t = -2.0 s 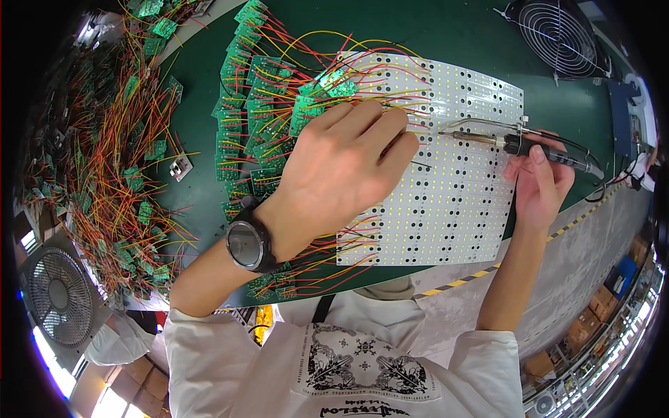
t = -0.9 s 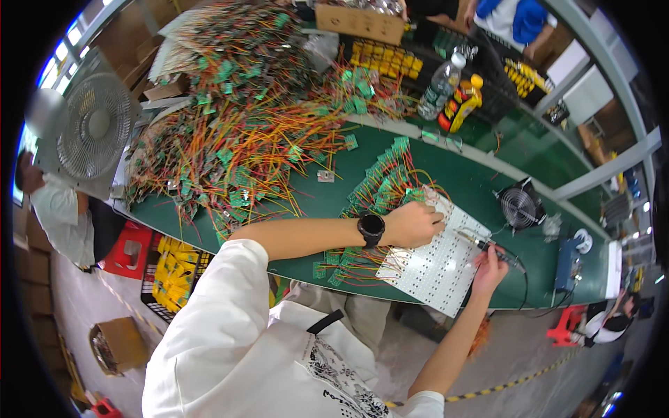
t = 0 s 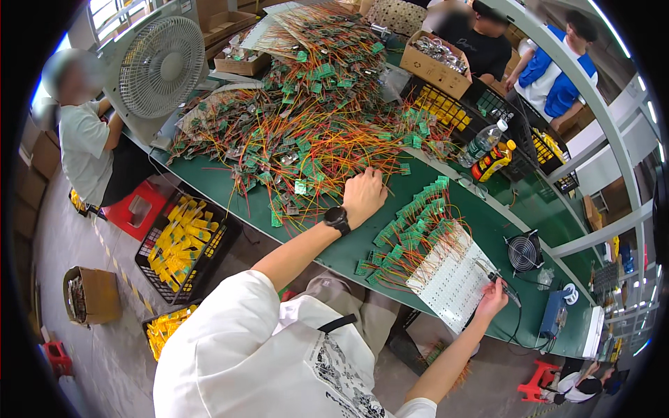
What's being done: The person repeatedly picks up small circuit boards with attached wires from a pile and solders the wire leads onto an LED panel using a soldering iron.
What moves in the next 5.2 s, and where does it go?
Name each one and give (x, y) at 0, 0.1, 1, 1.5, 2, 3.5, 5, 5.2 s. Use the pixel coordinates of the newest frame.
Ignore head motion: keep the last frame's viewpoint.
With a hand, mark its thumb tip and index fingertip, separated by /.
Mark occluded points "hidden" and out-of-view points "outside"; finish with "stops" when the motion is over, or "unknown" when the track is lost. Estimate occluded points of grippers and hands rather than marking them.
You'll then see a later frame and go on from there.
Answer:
soldering iron: (498, 281) (498, 280) (497, 282) (496, 281) (495, 281) (486, 288) stops
small circuit board with wires: hidden hidden (364, 231) (382, 239) (419, 244) hidden hidden hidden
left hand: (383, 186)/(375, 179) (382, 193)/(375, 184) (366, 218)/(369, 221) (389, 221)/(395, 222) (436, 231)/(440, 232) (447, 262)/(449, 261) stops
right hand: (501, 279)/(499, 277) (500, 279)/(499, 277) (501, 280)/(498, 277) (499, 280)/(498, 278) (497, 280)/(496, 278) (488, 288)/(489, 284) stops

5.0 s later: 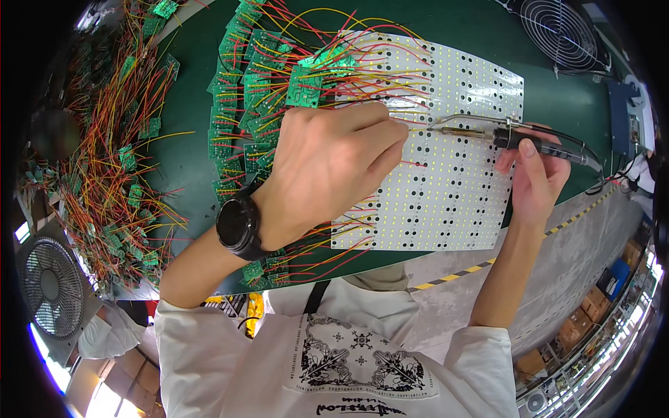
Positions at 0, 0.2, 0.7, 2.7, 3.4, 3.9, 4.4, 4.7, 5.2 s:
soldering iron: (518, 141) (525, 139) (526, 137) (518, 144) (528, 136) (528, 120) (535, 112) (529, 106) (533, 111)
left hand: (387, 139)/(395, 131) (388, 137)/(395, 131) (405, 172)/(398, 156) (388, 141)/(385, 138) (390, 139)/(389, 135) (400, 145)/(399, 133) (230, 233)/(219, 225) (157, 253)/(150, 251) (151, 245)/(133, 242)
right hand: (523, 143)/(523, 122) (533, 142)/(527, 122) (536, 138)/(529, 118) (524, 148)/(523, 125) (536, 137)/(530, 117) (534, 122)/(527, 109) (543, 111)/(540, 103) (539, 110)/(531, 98) (541, 113)/(534, 106)

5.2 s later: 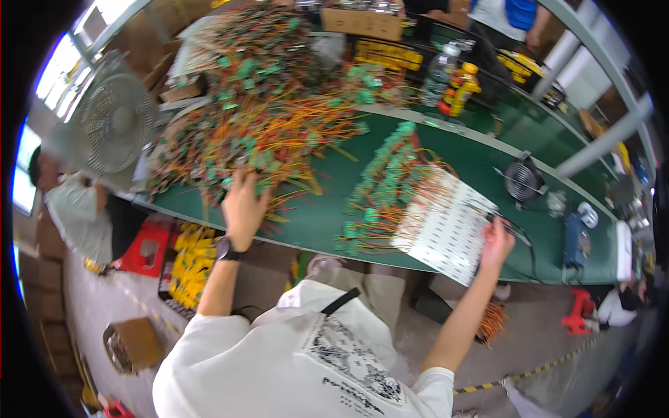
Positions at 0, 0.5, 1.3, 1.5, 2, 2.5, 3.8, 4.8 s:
soldering iron: (495, 219) (491, 218) (489, 220) (487, 217) (489, 220) (489, 220) (494, 229) (484, 236)
small circuit board with wires: hidden hidden (334, 116) (333, 110) (294, 154) (311, 175) hidden hidden
left hand: (266, 190)/(257, 177) (268, 181)/(270, 160) (332, 127)/(338, 119) (339, 120)/(341, 114) (307, 149)/(309, 149) (322, 162)/(327, 163) (430, 218)/(433, 214) (427, 217)/(431, 214)
right hand: (499, 219)/(497, 218) (494, 218)/(491, 216) (492, 220)/(488, 218) (491, 217)/(487, 216) (492, 218)/(490, 216) (493, 219)/(492, 216) (498, 228)/(497, 223) (488, 234)/(490, 228)

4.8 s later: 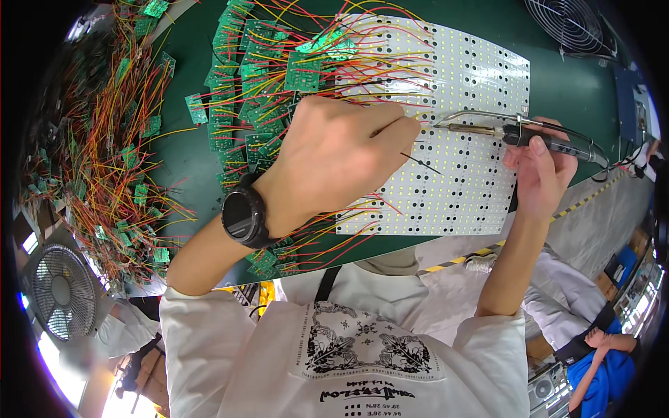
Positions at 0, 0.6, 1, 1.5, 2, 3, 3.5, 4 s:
left hand: (396, 137)/(402, 132) (399, 135)/(404, 131) (397, 137)/(400, 132) (396, 135)/(402, 129) (394, 193)/(396, 172) (408, 142)/(405, 136) (401, 142)/(402, 135) (399, 141)/(399, 134)

